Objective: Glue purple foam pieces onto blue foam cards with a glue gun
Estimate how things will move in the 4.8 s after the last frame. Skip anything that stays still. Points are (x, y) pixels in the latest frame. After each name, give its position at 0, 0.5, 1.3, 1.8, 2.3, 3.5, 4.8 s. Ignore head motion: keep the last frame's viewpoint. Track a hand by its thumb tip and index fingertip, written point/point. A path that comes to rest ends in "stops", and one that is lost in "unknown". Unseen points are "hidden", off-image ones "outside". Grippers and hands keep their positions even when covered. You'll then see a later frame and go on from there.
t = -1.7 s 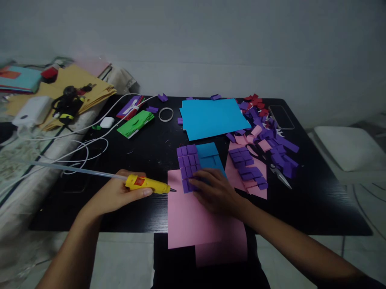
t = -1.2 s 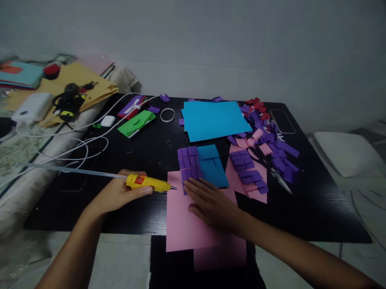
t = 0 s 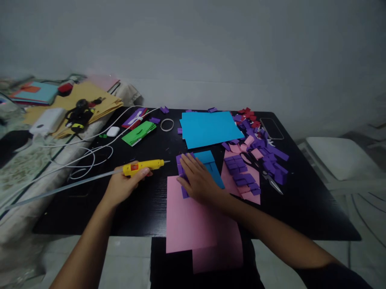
yellow hot glue gun: (142, 167) (143, 167) (134, 158) (143, 152) (151, 154) (161, 171) (164, 175)
blue foam card with purple tiles: (201, 171) (201, 172) (200, 170) (194, 174) (197, 173) (192, 175) (191, 176)
left hand: (151, 168)/(149, 172) (151, 167)/(152, 172) (142, 156)/(145, 163) (150, 150)/(152, 160) (158, 151)/(157, 163) (167, 174)/(155, 181) (168, 180)/(159, 182)
right hand: (178, 178)/(178, 160) (173, 180)/(175, 160) (179, 183)/(186, 161) (202, 198)/(185, 183) (181, 181)/(177, 173) (188, 190)/(176, 188) (188, 191)/(178, 187)

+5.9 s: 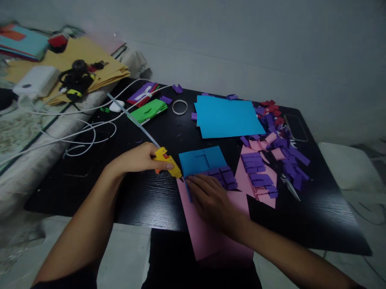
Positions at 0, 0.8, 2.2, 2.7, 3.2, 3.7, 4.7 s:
yellow hot glue gun: (168, 163) hidden (195, 154) (187, 148) (195, 158) (198, 160) (184, 158)
blue foam card with purple tiles: (206, 170) (207, 171) (191, 185) (191, 187) (188, 193) (189, 195) (188, 191)
right hand: (195, 190)/(184, 183) (199, 189)/(189, 180) (221, 182)/(208, 176) (224, 187)/(210, 175) (220, 188)/(208, 176) (221, 189)/(209, 177) (227, 195)/(205, 178)

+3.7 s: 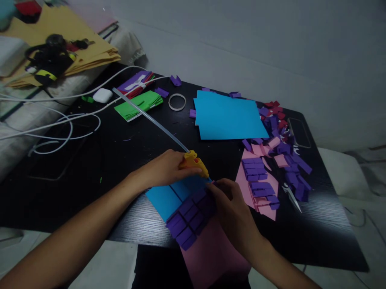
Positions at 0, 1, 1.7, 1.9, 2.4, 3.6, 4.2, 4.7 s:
yellow hot glue gun: (195, 164) (179, 161) (175, 149) (175, 146) (177, 144) (172, 133) (195, 168) (175, 136)
blue foam card with purple tiles: (182, 202) (182, 199) (187, 188) (197, 182) (197, 182) (201, 185) stops
pink sheet: (204, 248) (204, 248) (203, 241) (197, 233) stops
left hand: (204, 170)/(185, 173) (183, 168)/(172, 174) (181, 157)/(173, 163) (181, 153)/(174, 159) (183, 151)/(175, 158) (181, 139)/(174, 149) (199, 174)/(191, 173) (181, 140)/(170, 143)
right hand: (217, 197)/(206, 184) (224, 205)/(201, 185) (199, 204)/(206, 179) (204, 201)/(212, 179) (198, 206)/(206, 177) (207, 170)/(211, 161) (219, 162)/(222, 154) (242, 151)/(244, 146)

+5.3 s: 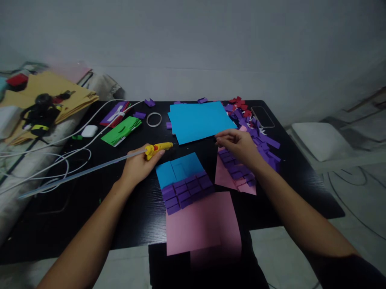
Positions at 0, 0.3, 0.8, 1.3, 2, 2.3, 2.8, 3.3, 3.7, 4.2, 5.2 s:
yellow hot glue gun: (157, 149) (158, 149) (157, 149) (158, 149) (158, 150) (158, 149) (158, 149) (152, 144) (134, 135) (138, 136) (153, 146)
blue foam card with purple tiles: (184, 181) (184, 181) (184, 181) (184, 181) (184, 181) (184, 181) (184, 181) (184, 181) (184, 181) (184, 181) (181, 189)
purple and pink tiled foam piece: (236, 170) (236, 170) (236, 170) (234, 166) (235, 163) (231, 166) (217, 171) (212, 155) (175, 169) (169, 171) (180, 169)
left hand: (163, 151)/(155, 156) (163, 151)/(156, 157) (162, 151)/(155, 156) (163, 151)/(155, 158) (164, 151)/(156, 158) (164, 152)/(156, 158) (164, 152)/(157, 157) (158, 146)/(153, 154) (140, 135)/(143, 145) (143, 137)/(145, 146) (164, 153)/(160, 153)
right hand: (214, 138)/(215, 138) (220, 138)/(220, 131) (237, 153)/(237, 151) (230, 170)/(237, 155) (231, 165)/(231, 157) (229, 161)/(229, 159) (221, 157)/(221, 160) (222, 146)/(222, 147) (177, 158)/(177, 164) (171, 174)/(170, 154) (180, 195)/(180, 173)

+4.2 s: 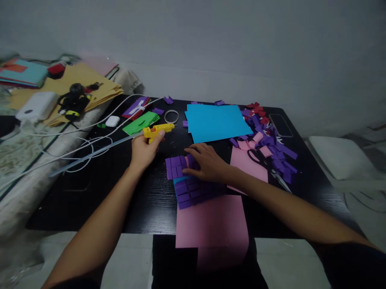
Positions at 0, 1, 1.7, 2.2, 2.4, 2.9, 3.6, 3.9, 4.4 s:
yellow hot glue gun: (157, 130) (170, 142) (172, 144) (172, 145) (172, 144) (173, 147) (176, 148) (175, 148) (168, 143)
blue foam card with purple tiles: (197, 188) (196, 185) (201, 180) (200, 177) (201, 176) (202, 177) (206, 177) (205, 175) (205, 179)
purple and pink tiled foam piece: (188, 166) (196, 166) (197, 165) (197, 164) (198, 163) (198, 164) (205, 163) (206, 161) (209, 161)
pink sheet: (201, 218) (201, 218) (211, 214) (208, 214) (208, 214) (208, 214) (218, 214) stops
pink sheet: (231, 235) (231, 235) (231, 235) (231, 235) (231, 235) (231, 235) (251, 240) (251, 237) (251, 237)
left hand: (163, 132)/(162, 141) (180, 149)/(175, 149) (183, 151)/(180, 153) (184, 151)/(180, 153) (184, 151)/(181, 152) (184, 152)/(182, 153) (186, 154)/(184, 156) (186, 154)/(184, 154) (179, 148)/(178, 149)
right hand: (184, 170)/(184, 151) (191, 192)/(192, 171) (216, 182)/(198, 164) (194, 176)/(201, 151) (189, 178)/(196, 154) (187, 178)/(196, 156) (192, 182)/(196, 160) (191, 183)/(195, 160) (201, 155)/(193, 144)

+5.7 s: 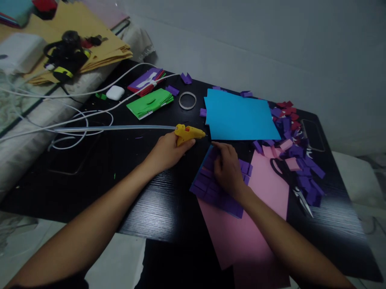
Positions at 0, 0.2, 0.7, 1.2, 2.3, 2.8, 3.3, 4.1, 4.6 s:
yellow hot glue gun: (188, 133) (190, 135) (195, 141) (195, 141) (192, 142) (180, 129) stops
left hand: (194, 141)/(188, 146) (196, 143)/(189, 145) (202, 146)/(189, 154) (201, 146)/(188, 154) (200, 148)/(187, 152) (187, 135)/(177, 143) stops
right hand: (219, 157)/(210, 142) (219, 158)/(209, 143) (222, 158)/(212, 148) (221, 155)/(213, 149) (217, 164)/(216, 149) (219, 159)/(216, 148) (214, 157)/(212, 147) (218, 173)/(217, 157) (210, 181)/(216, 156)

